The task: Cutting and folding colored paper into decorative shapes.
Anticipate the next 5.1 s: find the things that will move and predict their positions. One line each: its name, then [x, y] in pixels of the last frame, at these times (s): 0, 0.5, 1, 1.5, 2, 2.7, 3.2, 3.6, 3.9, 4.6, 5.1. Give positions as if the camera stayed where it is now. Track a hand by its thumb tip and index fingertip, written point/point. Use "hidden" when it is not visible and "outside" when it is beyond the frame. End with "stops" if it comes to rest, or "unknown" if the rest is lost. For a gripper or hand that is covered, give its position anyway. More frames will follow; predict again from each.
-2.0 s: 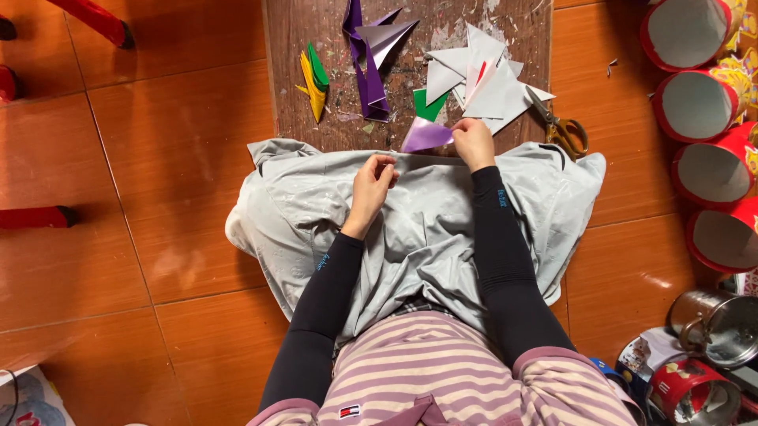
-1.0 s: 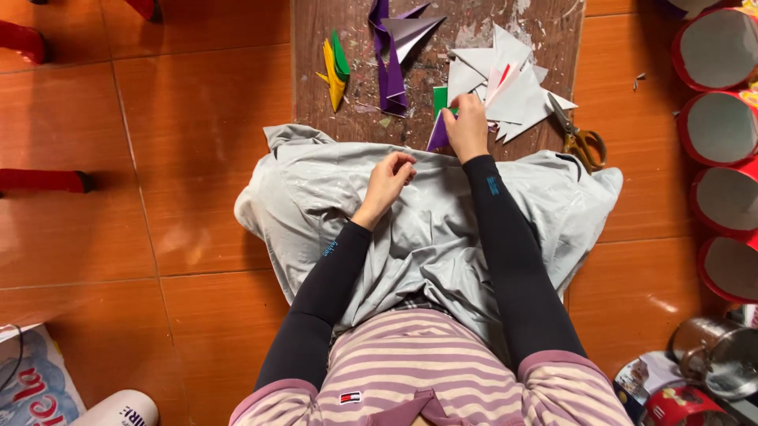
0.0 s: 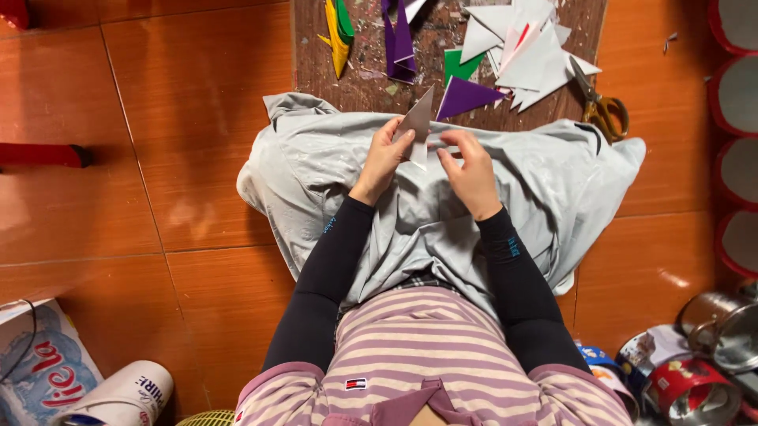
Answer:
purple paper with white backing: [417, 122] [448, 133] [451, 129] [452, 128] [454, 126] [432, 128] [433, 135] [443, 125] [445, 135] [419, 135] [425, 140]
left hand: [416, 133]/[419, 123] [423, 138]/[430, 118] [437, 157]/[438, 111] [441, 169]/[442, 109] [438, 166]/[447, 116] [432, 152]/[438, 132] [432, 147]/[434, 141] [434, 146]/[435, 123] [430, 143]/[431, 116] [415, 136]/[420, 127] [413, 144]/[402, 130]
right hand: [435, 156]/[437, 143] [455, 136]/[455, 143] [457, 133]/[457, 142] [457, 132]/[458, 143] [456, 133]/[457, 143] [443, 150]/[443, 139] [443, 147]/[447, 143] [443, 148]/[446, 148] [455, 136]/[456, 136] [457, 135]/[458, 127] [447, 154]/[443, 145]

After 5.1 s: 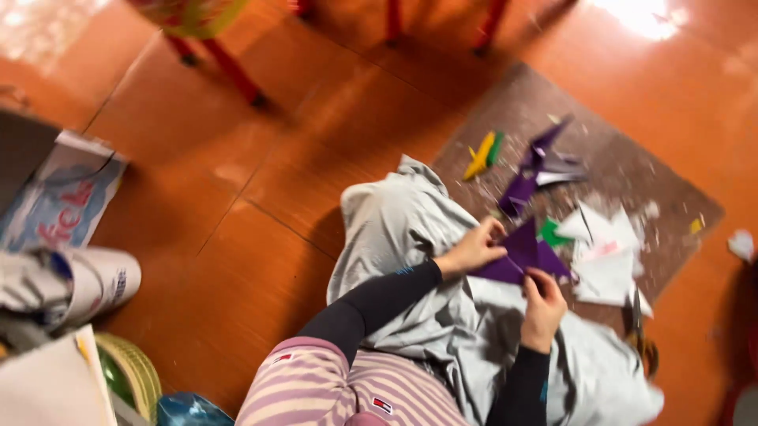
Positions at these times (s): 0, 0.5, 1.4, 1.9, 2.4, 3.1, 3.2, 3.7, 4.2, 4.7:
purple paper with white backing: [516, 254] [506, 264] [534, 248] [515, 259] [512, 266] [508, 270] [507, 269] [507, 269] [508, 254] [508, 255]
left hand: [505, 251]/[503, 235] [503, 262]/[510, 254] [532, 248]/[538, 234] [519, 249]/[519, 247] [519, 256]/[520, 256] [522, 256]/[524, 257] [521, 256]/[523, 257] [521, 259]/[520, 260] [521, 236]/[523, 238] [520, 237]/[521, 239]
right hand: [527, 277]/[529, 269] [526, 279]/[530, 271] [553, 259]/[558, 259] [576, 265]/[576, 265] [544, 254]/[543, 255] [541, 256]/[539, 254] [541, 255]/[539, 254] [554, 255]/[544, 253] [507, 264]/[509, 268] [508, 266]/[510, 270]

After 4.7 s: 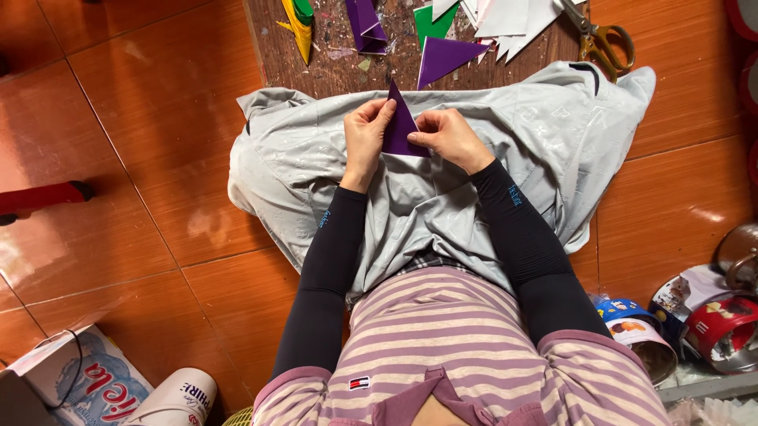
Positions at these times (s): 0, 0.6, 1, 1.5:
left hand: [393, 102]/[398, 100] [392, 98]/[396, 96] [404, 104]/[404, 101] [408, 92]/[409, 88]
right hand: [409, 137]/[416, 138] [410, 133]/[412, 132] [413, 108]/[412, 92] [431, 65]/[430, 62]

